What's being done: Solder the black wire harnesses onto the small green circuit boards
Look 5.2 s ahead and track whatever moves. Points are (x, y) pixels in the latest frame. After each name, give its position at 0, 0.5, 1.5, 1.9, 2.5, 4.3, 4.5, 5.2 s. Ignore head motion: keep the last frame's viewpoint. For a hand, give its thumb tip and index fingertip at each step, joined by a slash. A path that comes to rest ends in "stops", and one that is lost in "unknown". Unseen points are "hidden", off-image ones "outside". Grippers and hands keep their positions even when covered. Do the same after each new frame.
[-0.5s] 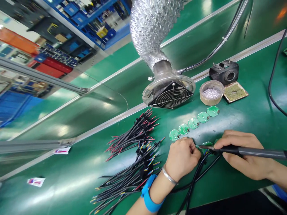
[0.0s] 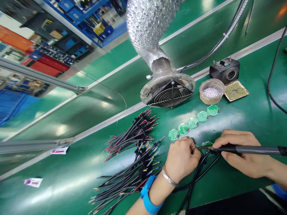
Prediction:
soldering iron: (240, 149) (246, 148) (242, 148) (239, 147) (239, 146) hidden (237, 140) (242, 162)
black wire harness with red leads: (198, 148) (198, 149) (200, 153) (200, 153) (201, 152) (159, 173) (159, 173) hidden
black wire harness with red leads: hidden hidden hidden hidden hidden (139, 135) (165, 147) (196, 145)
left hand: (193, 151)/(194, 155) (194, 151)/(195, 154) (195, 152)/(198, 153) (196, 151)/(197, 152) (196, 150)/(197, 153) (140, 134)/(140, 135) (160, 150)/(159, 153) (207, 145)/(207, 147)
right hand: (225, 150)/(216, 151) (229, 148)/(222, 147) (225, 149)/(219, 149) stops

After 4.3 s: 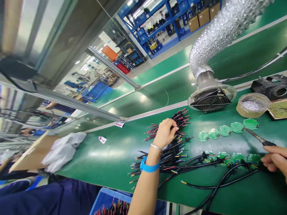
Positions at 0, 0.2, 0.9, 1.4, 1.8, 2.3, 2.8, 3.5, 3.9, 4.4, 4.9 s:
soldering iron: hidden (282, 157) (286, 179) outside outside outside outside outside outside outside outside
black wire harness with red leads: (176, 127) (201, 141) (229, 148) (197, 148) (200, 148) (200, 145) (201, 145) (201, 146) (201, 146) (200, 137) (202, 141)
left hand: (177, 127)/(176, 128) (197, 141)/(196, 144) (242, 153)/(240, 155) (236, 154)/(241, 160) (238, 159)/(240, 163) (239, 158)/(240, 164) (239, 157)/(239, 162) (238, 158)/(240, 163) (239, 158)/(241, 163) (240, 162)/(238, 164) (242, 161)/(237, 163)

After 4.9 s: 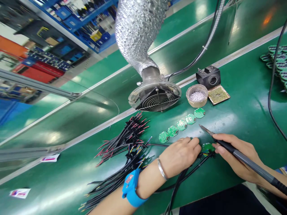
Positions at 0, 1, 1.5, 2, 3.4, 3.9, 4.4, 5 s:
soldering iron: (238, 153) (241, 144) (236, 144) (235, 141) (251, 142) (246, 139) (242, 136) (242, 152)
black wire harness with red leads: (159, 145) (156, 158) (156, 158) (156, 156) (157, 156) (146, 161) (152, 161) hidden
black wire harness with red leads: hidden hidden hidden hidden hidden hidden (118, 150) (170, 156)
left hand: (196, 151)/(194, 154) (195, 150)/(197, 154) (194, 150)/(196, 153) (195, 151)/(197, 153) (195, 150)/(198, 154) (187, 145)/(188, 145) (137, 144)/(140, 143) (213, 138)/(211, 143)
right hand: (219, 149)/(213, 137) (226, 146)/(222, 146) (222, 146)/(218, 147) (221, 144)/(217, 145) (235, 142)/(231, 138) unknown

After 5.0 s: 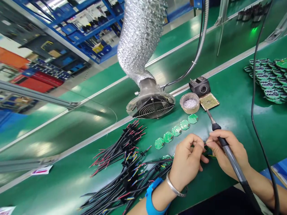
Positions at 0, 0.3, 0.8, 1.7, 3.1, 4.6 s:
soldering iron: (229, 154) (225, 156) (253, 144) (244, 148) (246, 147) (245, 151)
black wire harness with red leads: (164, 161) (160, 161) (161, 155) stops
left hand: (203, 142)/(202, 147) (204, 150)/(203, 153) (201, 152)/(201, 155) stops
right hand: (210, 143)/(210, 136) (211, 147)/(206, 144) (239, 145)/(232, 141) (231, 152)/(224, 149) (231, 148)/(224, 146) (230, 152)/(224, 151)

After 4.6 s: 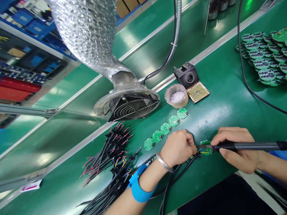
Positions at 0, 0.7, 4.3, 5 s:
soldering iron: (238, 146) (239, 147) hidden (228, 151)
black wire harness with red leads: (151, 158) (150, 158) (157, 153) (157, 153)
black wire harness with red leads: hidden hidden (50, 192) (192, 155)
left hand: (192, 150)/(193, 152) (192, 149)/(193, 152) (39, 188)/(48, 185) (201, 152)/(197, 152)

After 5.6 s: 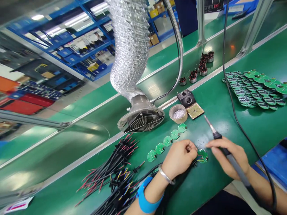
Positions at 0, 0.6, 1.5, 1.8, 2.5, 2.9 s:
soldering iron: (231, 159) (243, 148) (240, 148) (239, 148) (247, 149) (248, 149)
black wire harness with red leads: (188, 151) (198, 152) (198, 153) (198, 154) (198, 153) (163, 170)
left hand: (197, 152)/(197, 156) (200, 153)/(201, 157) (200, 153)/(201, 158) (200, 153)/(201, 157) (200, 154)/(201, 157) (201, 156)/(201, 159)
right hand: (213, 150)/(209, 146) (229, 148)/(223, 146) (226, 149)/(221, 148) (226, 150)/(221, 149) (233, 149)/(227, 145) (232, 148)/(226, 145)

